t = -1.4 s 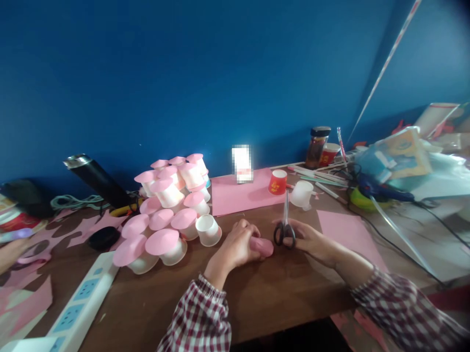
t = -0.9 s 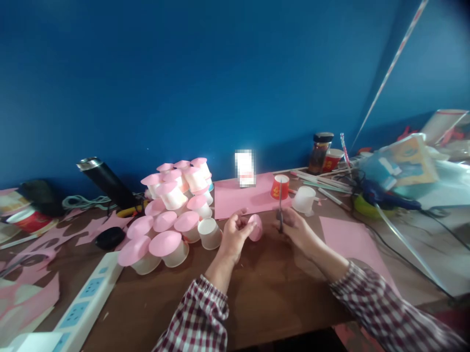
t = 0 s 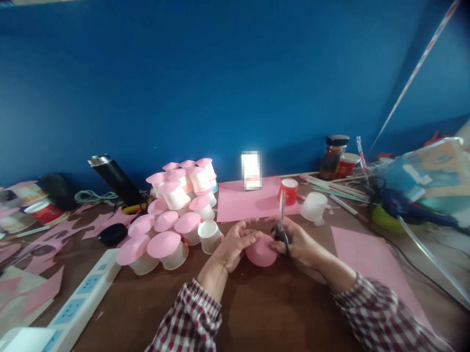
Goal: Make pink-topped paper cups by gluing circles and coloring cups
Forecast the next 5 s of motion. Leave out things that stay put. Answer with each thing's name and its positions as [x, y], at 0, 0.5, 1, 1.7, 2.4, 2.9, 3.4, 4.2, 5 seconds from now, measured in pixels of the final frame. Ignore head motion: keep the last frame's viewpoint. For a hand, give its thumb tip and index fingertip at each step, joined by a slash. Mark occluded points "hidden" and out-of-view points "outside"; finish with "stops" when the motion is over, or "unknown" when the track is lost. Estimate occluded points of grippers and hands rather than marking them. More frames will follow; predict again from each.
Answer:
pink paper cone lid: [261, 250] [253, 233] [246, 226] [244, 225] [246, 228] stops
black-handled scissors: [282, 225] [281, 219] [272, 239] stops
left hand: [262, 234]/[258, 221] [258, 228]/[254, 219] [250, 221]/[248, 216] [248, 219]/[241, 210] [249, 221]/[242, 212] stops
right hand: [270, 246]/[266, 223] [270, 234]/[267, 222] [266, 250]/[260, 239] [265, 249]/[258, 239] [266, 249]/[256, 237] [266, 248]/[255, 236] [266, 247]/[255, 234] [266, 248]/[256, 237] [264, 248]/[258, 240]

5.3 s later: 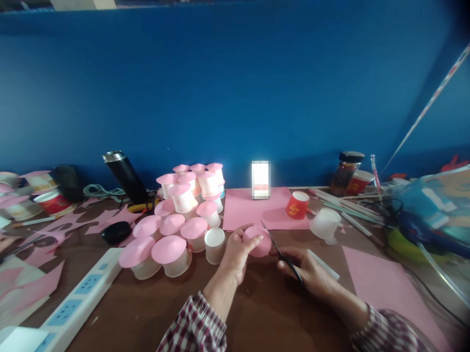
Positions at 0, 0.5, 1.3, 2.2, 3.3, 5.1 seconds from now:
pink paper cone lid: [257, 241] [257, 241] [255, 239] [259, 241] [275, 260] [257, 265]
black-handled scissors: [281, 253] [280, 254] [280, 255] [288, 249] [281, 240] [348, 251]
left hand: [262, 234]/[255, 224] [261, 233]/[253, 223] [260, 233]/[252, 222] [259, 230]/[255, 224] [274, 249]/[267, 236] [240, 299]/[241, 281]
right hand: [276, 264]/[267, 253] [275, 265]/[268, 255] [275, 263]/[269, 258] [279, 252]/[292, 250] [289, 251]/[283, 236] [351, 270]/[340, 260]

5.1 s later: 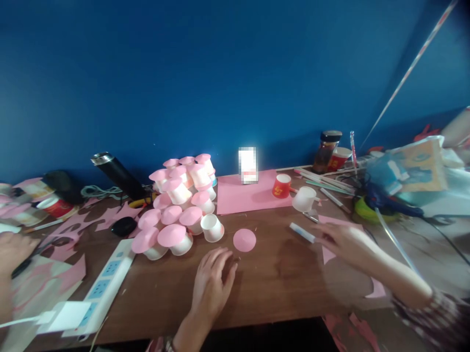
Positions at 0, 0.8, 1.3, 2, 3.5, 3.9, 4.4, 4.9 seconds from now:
pink paper cone lid: [245, 240] [250, 256] [264, 255] [312, 189] [281, 208] stops
black-handled scissors: [316, 221] [331, 232] stops
white paper cup: [212, 228] [212, 228] [212, 228] [237, 232] [241, 228] [244, 223] [251, 227] [251, 227]
white and blue glue tube: [303, 233] [303, 233] [303, 233] [303, 233] [289, 224] [279, 212] [274, 223] [272, 225]
left hand: [232, 265]/[233, 253] [218, 244]/[201, 227] [218, 236]/[203, 219] [234, 240]/[230, 225] [248, 234]/[237, 219] [251, 227]/[243, 213] [255, 233]/[248, 218] [256, 234]/[250, 219]
right hand: [318, 235]/[311, 228] [252, 263]/[243, 245] [266, 258]/[258, 232] [307, 187]/[314, 172] [292, 226]/[289, 223] [277, 212]/[277, 208] [274, 224]/[272, 219] [271, 226]/[268, 222]

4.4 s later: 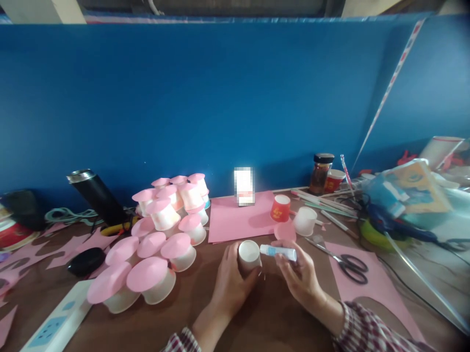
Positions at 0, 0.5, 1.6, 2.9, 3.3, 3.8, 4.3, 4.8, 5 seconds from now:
right hand: [278, 254]/[275, 248] [274, 257]/[271, 252] [276, 255]/[277, 258] [279, 253]/[280, 255] [276, 250]/[278, 254] [278, 241]/[280, 252] [278, 242]/[278, 250] stops

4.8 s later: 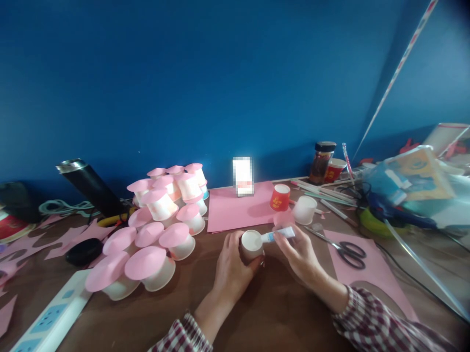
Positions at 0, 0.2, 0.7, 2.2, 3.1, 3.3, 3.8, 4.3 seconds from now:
white and blue glue tube: [278, 235] [280, 237] [279, 238] [288, 236] [290, 246] [282, 240] stops
right hand: [275, 233]/[276, 235] [276, 233]/[277, 237] [274, 238]/[276, 240] [283, 234]/[286, 236] [290, 247]/[287, 240] [281, 240]/[282, 242] stops

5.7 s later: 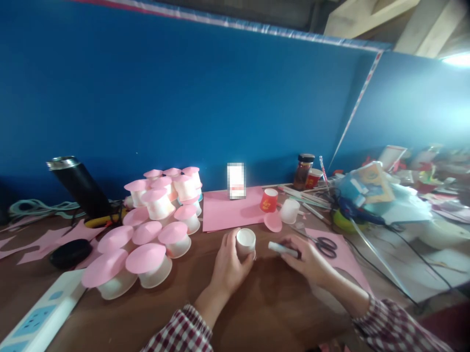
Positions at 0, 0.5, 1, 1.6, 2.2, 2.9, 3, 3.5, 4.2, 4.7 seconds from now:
pink paper cone lid: [272, 222] [272, 222] [271, 221] [278, 222] [275, 228] [279, 279] [283, 294] [279, 287] [268, 285] [267, 302]
left hand: [250, 251]/[242, 229] [254, 254]/[246, 232] [259, 261]/[238, 226] [228, 236]/[230, 224] [223, 233]/[230, 229] [260, 268]/[257, 256] [270, 276]/[263, 263] [271, 280]/[261, 266] [259, 284]/[246, 265] [245, 305]/[259, 294]
right hand: [284, 253]/[280, 246] [292, 250]/[287, 245] [271, 230]/[274, 224] [273, 219]/[277, 224] [284, 228]/[284, 232] [281, 259]/[271, 247] [282, 271]/[270, 255] [291, 277]/[278, 263] [281, 279]/[270, 266] [275, 280]/[265, 272]

